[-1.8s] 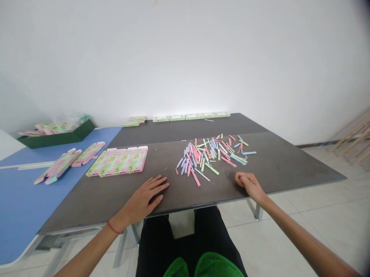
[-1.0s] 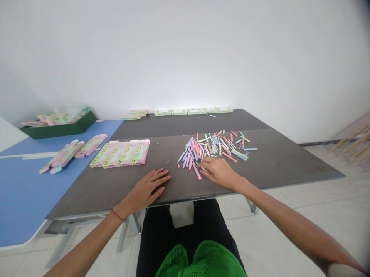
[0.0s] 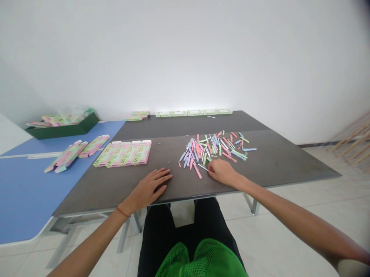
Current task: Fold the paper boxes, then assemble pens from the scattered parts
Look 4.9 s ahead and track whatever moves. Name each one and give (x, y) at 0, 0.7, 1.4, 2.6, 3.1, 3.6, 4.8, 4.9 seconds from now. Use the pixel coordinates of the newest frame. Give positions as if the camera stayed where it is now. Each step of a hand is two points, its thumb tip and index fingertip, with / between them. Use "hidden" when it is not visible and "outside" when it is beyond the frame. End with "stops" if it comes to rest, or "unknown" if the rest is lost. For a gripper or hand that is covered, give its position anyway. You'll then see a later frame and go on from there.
white pen refill: (203, 168) (190, 187) (173, 188) (211, 169) (209, 176) (208, 177) (206, 180) (206, 180)
small metal spring: (169, 162) (169, 162) (169, 162) (180, 169) (192, 175) (192, 177) stops
left hand: (166, 187)/(173, 177) (178, 186)/(181, 176) (174, 190)/(175, 191) (176, 169)/(176, 171) (188, 175)/(186, 178) (187, 176)/(186, 180) stops
right hand: (211, 171)/(211, 172) (206, 191)/(205, 192) (182, 187)/(181, 190) (214, 171)/(211, 173) (211, 178)/(206, 180) (210, 178)/(205, 182) stops

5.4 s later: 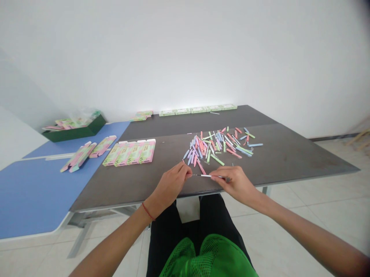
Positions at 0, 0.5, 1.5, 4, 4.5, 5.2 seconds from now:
white pen refill: (209, 176) (207, 178) (200, 184) (209, 181) (209, 181) (200, 182)
small metal spring: (195, 175) (198, 177) (191, 184) (186, 179) (185, 179) (189, 179)
left hand: (190, 174)/(189, 178) (195, 176)/(195, 180) (188, 186)/(190, 183) (183, 180)/(185, 180) (166, 181)/(168, 189) (182, 178)/(182, 180)
right hand: (212, 177)/(208, 180) (209, 180)/(206, 183) (201, 183)/(200, 184) unknown

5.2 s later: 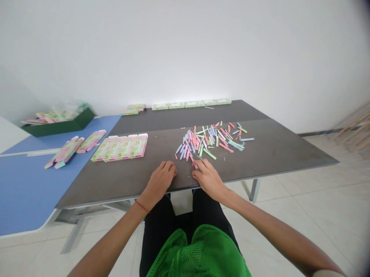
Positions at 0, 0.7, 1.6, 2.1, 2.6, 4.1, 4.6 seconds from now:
white pen refill: (191, 176) (195, 175) (195, 177) (193, 176) (191, 177) (168, 181) (178, 174)
small metal spring: (180, 174) (185, 174) (188, 178) hidden hidden hidden hidden
pink pen barrel: (194, 162) (194, 162) (194, 162) (194, 162) (194, 162) (198, 170) (192, 172)
left hand: (174, 173)/(174, 175) (182, 176)/(184, 178) (186, 180)/(188, 181) (189, 179)/(188, 179) (185, 180)/(185, 183) (155, 192)/(156, 193) (169, 180)/(169, 182)
right hand: (194, 173)/(195, 178) (196, 175)/(192, 178) (193, 178)/(189, 181) (193, 177)/(189, 178) (194, 170)/(193, 167) (203, 170)/(203, 170) (197, 169)/(192, 163)

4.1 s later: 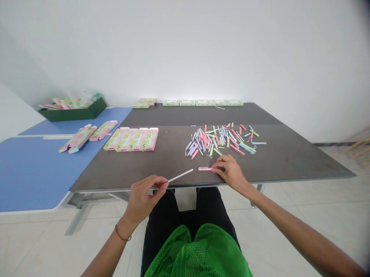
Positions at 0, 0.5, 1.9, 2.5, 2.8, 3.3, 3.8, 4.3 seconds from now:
white pen refill: (180, 176) (189, 170) (204, 164) (211, 164) (213, 162) (218, 170) (217, 173) (216, 164)
small metal spring: hidden hidden hidden (203, 164) (207, 160) (208, 161) (208, 162) (212, 163)
pink pen barrel: (208, 168) (204, 170) (235, 158) stops
left hand: (167, 185)/(167, 187) (180, 175)/(180, 177) (203, 167)/(204, 167) (199, 165)/(199, 154) (195, 155)/(193, 155) (196, 155)/(194, 156) (195, 154)/(194, 156) (195, 162)/(193, 161)
right hand: (212, 169)/(212, 169) (207, 167)/(202, 161) (203, 166)/(201, 166) (205, 166)/(204, 166) (209, 163)/(208, 165) (210, 164)/(207, 167) (211, 165)/(208, 168) (213, 166)/(213, 164)

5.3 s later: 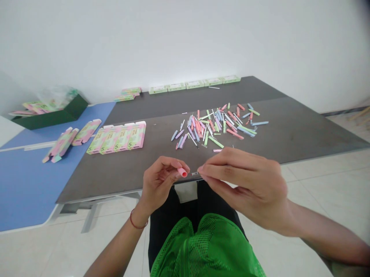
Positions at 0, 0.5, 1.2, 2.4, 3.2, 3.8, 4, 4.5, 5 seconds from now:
white pen refill: (198, 173) (203, 166) (197, 169) (206, 170) (202, 172) (200, 173) (200, 174) (201, 177) (191, 171)
small metal spring: (194, 174) (200, 167) hidden hidden hidden hidden hidden hidden hidden
tapered pink pen grip: (182, 172) (183, 169) (183, 170) (189, 173) (186, 176) (185, 176) (185, 177) (194, 180) hidden
left hand: (183, 172)/(180, 169) (182, 172)/(180, 166) (180, 175)/(181, 172) (189, 176)/(189, 174) (191, 178)/(190, 175) (192, 178)/(194, 174) (194, 179)/(198, 175) (198, 183)/(199, 180) (184, 176)/(186, 177)
right hand: (210, 173)/(195, 179) (212, 167)/(200, 173) (203, 169)/(196, 173) (193, 151)/(192, 160) (189, 154)/(189, 163) (190, 152)/(188, 161) (191, 152)/(189, 160) (196, 152)/(193, 162) (211, 142)/(209, 143)

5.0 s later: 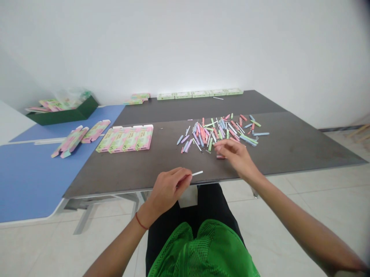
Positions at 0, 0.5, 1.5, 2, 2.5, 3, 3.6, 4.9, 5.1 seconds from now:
white pen refill: (196, 174) (181, 167) (182, 169) (182, 169) (182, 164) stops
small pink pen plunger: (182, 152) (182, 152) (182, 152) (182, 152) (182, 152) (181, 148) (178, 149) (217, 170) (231, 170)
left hand: (190, 178)/(191, 180) (177, 170)/(178, 171) (175, 171)/(179, 166) (176, 170)/(179, 167) (183, 151)/(183, 150) (180, 150)/(182, 148) (175, 150)/(178, 148) (207, 170)/(210, 170) (213, 171)/(216, 171)
right hand: (216, 147)/(215, 149) (224, 154)/(220, 151) (238, 155)/(234, 157) (240, 153)/(239, 156) (213, 152)/(213, 152) (210, 152)/(211, 154) (216, 150)/(215, 153) (233, 158)/(233, 154) (230, 164)/(227, 160)

